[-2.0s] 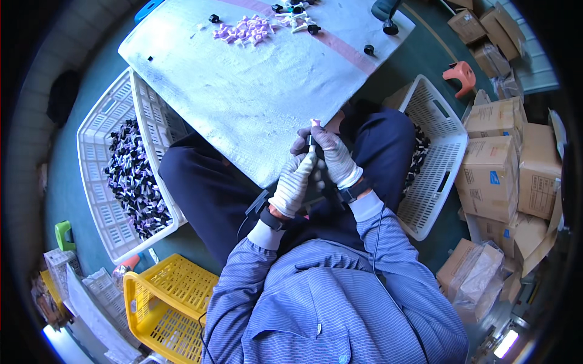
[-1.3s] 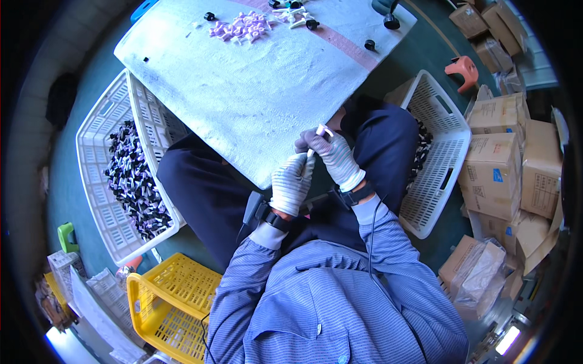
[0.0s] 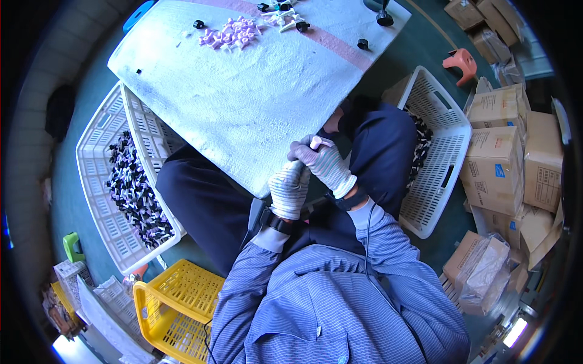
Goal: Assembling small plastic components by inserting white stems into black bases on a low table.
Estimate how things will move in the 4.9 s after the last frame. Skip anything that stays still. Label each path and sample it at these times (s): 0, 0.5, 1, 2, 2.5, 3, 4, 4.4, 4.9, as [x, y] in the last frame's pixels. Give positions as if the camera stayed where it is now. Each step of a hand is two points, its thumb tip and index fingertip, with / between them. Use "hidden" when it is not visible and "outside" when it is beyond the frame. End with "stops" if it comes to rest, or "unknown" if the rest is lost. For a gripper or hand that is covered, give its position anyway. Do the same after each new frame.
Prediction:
pink pump head with black collar: [316, 143] [343, 81] [327, 103] [307, 141] [294, 142] [288, 143] [225, 159] [218, 159] [243, 140]
white pump stem: hidden hidden hidden [300, 152] [289, 161] hidden hidden hidden hidden
left hand: [309, 167]/[304, 164] [316, 166]/[312, 153] [313, 165]/[312, 156] [299, 164]/[299, 156] [291, 165]/[302, 169] [292, 172]/[298, 178] [237, 155]/[240, 152] [231, 151]/[233, 152] [243, 136]/[243, 138]
right hand: [293, 146]/[296, 154] [317, 71]/[316, 86] [312, 98]/[311, 104] [314, 120]/[291, 140] [301, 144]/[281, 147] [293, 156]/[285, 145] [276, 173]/[268, 171] [278, 173]/[272, 177] [270, 180]/[270, 186]

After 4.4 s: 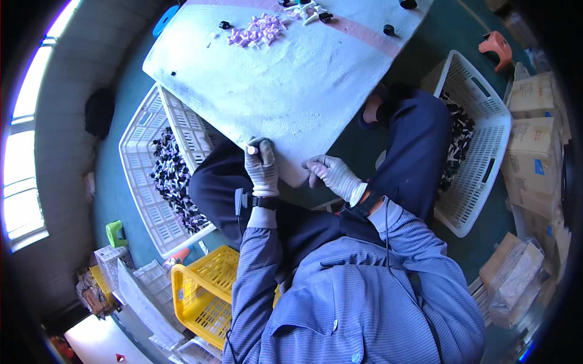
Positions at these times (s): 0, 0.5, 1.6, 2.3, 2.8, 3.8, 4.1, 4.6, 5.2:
pink pump head with black collar: [252, 150] [275, 131] [253, 143] [282, 157] [287, 155] [282, 161] [281, 161] [282, 158] [277, 150]
left hand: [264, 142]/[267, 143] [275, 127]/[275, 129] [261, 137]/[265, 130] [288, 158]/[296, 142] [301, 164]/[292, 147] [294, 161]/[291, 151] [297, 160]/[300, 151] [292, 158]/[296, 147] [288, 147]/[288, 140]
right hand: [311, 163]/[306, 167] [303, 169]/[304, 175] [299, 173]/[303, 181] [303, 166]/[301, 163] [307, 164]/[304, 161] [305, 167]/[299, 171] [303, 168]/[298, 170] [305, 166]/[299, 171] [302, 163]/[296, 164]

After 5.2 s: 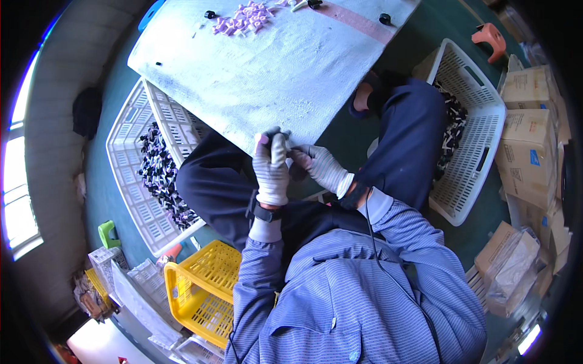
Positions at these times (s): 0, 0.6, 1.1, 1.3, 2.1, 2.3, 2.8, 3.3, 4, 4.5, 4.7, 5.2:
pink pump head with black collar: [266, 140] [268, 126] [252, 122] [264, 129] [251, 119] [239, 106] [242, 124] [254, 154] [270, 153] [273, 153] stops
white pump stem: [291, 149] hidden hidden hidden hidden hidden hidden [275, 156] hidden hidden hidden hidden
left hand: [278, 137]/[278, 130] [273, 126]/[271, 122] [262, 117]/[260, 112] [275, 123]/[272, 116] [271, 102]/[270, 112] [271, 89]/[268, 96] [257, 106]/[262, 112] [236, 145]/[264, 143] [284, 160]/[279, 139] [287, 159]/[280, 142] stops
right hand: [293, 153]/[286, 155] [295, 160]/[290, 164] [297, 152]/[293, 153] [297, 154]/[294, 156] [297, 154]/[293, 158] [297, 155]/[293, 162] [298, 157]/[294, 160] [287, 162]/[284, 152] [292, 160]/[291, 164] [295, 159]/[292, 166] [294, 161]/[293, 170] [296, 163]/[293, 173]

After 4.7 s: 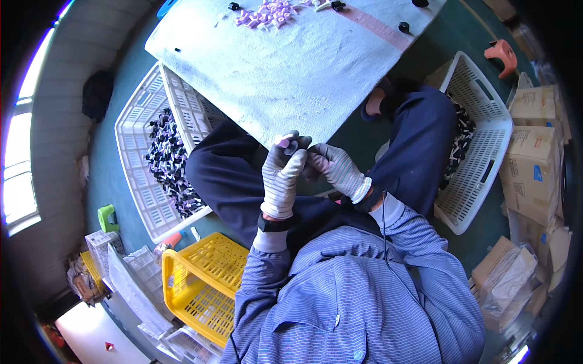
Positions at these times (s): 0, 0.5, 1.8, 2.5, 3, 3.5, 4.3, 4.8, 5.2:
pink pump head with black collar: [288, 146] [291, 146] [292, 141] [287, 150] [293, 162] [288, 157] [307, 168] [310, 161] [313, 161]
white pump stem: hidden hidden hidden [297, 162] [302, 173] [309, 174] hidden hidden hidden
left hand: [301, 151]/[294, 135] [306, 152]/[298, 135] [304, 144]/[299, 136] [276, 147]/[293, 147] [280, 159]/[303, 159] [296, 167]/[300, 150] [326, 177]/[310, 152] [324, 170]/[310, 149] [325, 168]/[313, 148]
right hand: [308, 154]/[305, 164] [310, 156]/[306, 166] [312, 154]/[309, 167] [305, 169]/[303, 184] [314, 179]/[310, 195] [317, 176]/[313, 189] [330, 175]/[311, 166] [331, 172]/[312, 163] [328, 168]/[312, 163]

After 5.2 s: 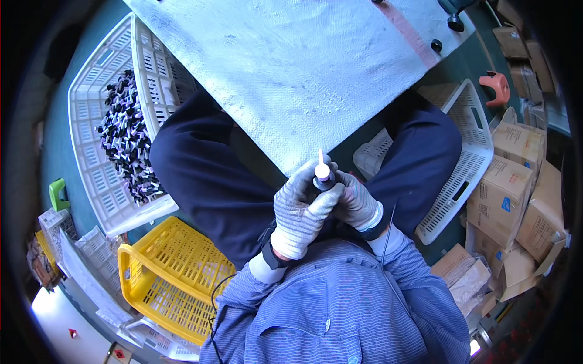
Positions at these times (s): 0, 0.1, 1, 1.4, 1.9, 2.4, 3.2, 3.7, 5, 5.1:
pink pump head with black collar: [323, 177] [322, 173] [321, 170] [316, 176] [318, 185] [315, 180] [310, 195] [324, 220] hidden hidden
left hand: [339, 189]/[324, 159] [338, 188]/[323, 158] [340, 184]/[324, 157] [337, 187]/[322, 161] [338, 196]/[320, 165] [333, 193]/[317, 163] [302, 194]/[305, 185] [320, 220]/[315, 216] [342, 230]/[333, 228] [351, 227]/[344, 225]
right hand: [339, 187]/[316, 173] [339, 186]/[314, 174] [339, 177]/[314, 177] [341, 181]/[317, 180] [339, 182]/[314, 172] [335, 185]/[312, 178] [332, 203]/[319, 188] [325, 235]/[319, 213] [444, 196]/[441, 194] [441, 194]/[439, 192]

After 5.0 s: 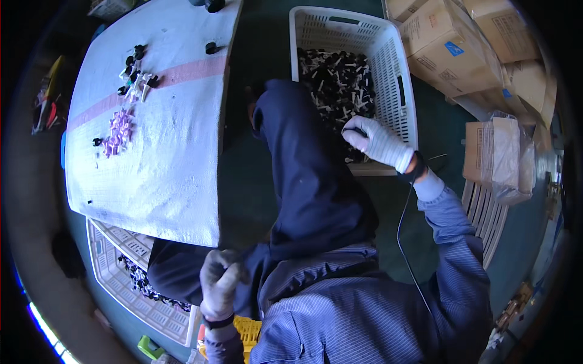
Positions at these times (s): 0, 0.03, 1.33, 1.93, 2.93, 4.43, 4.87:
pink pump head with black collar: hidden hidden hidden hidden hidden [208, 199] [229, 201]
black round base: hidden hidden hidden hidden hidden [233, 177] [253, 179]
left hand: [238, 268]/[229, 272] [244, 262]/[237, 264] [259, 203]/[260, 203] [257, 189]/[258, 190] [255, 186]/[256, 186] [202, 217]/[197, 202] [227, 210]/[215, 194]
right hand: [347, 136]/[348, 133] [350, 133]/[352, 131] [357, 149]/[357, 151] [357, 150]/[360, 150] [351, 158]/[352, 156] [239, 188]/[232, 178] [256, 191]/[250, 181]

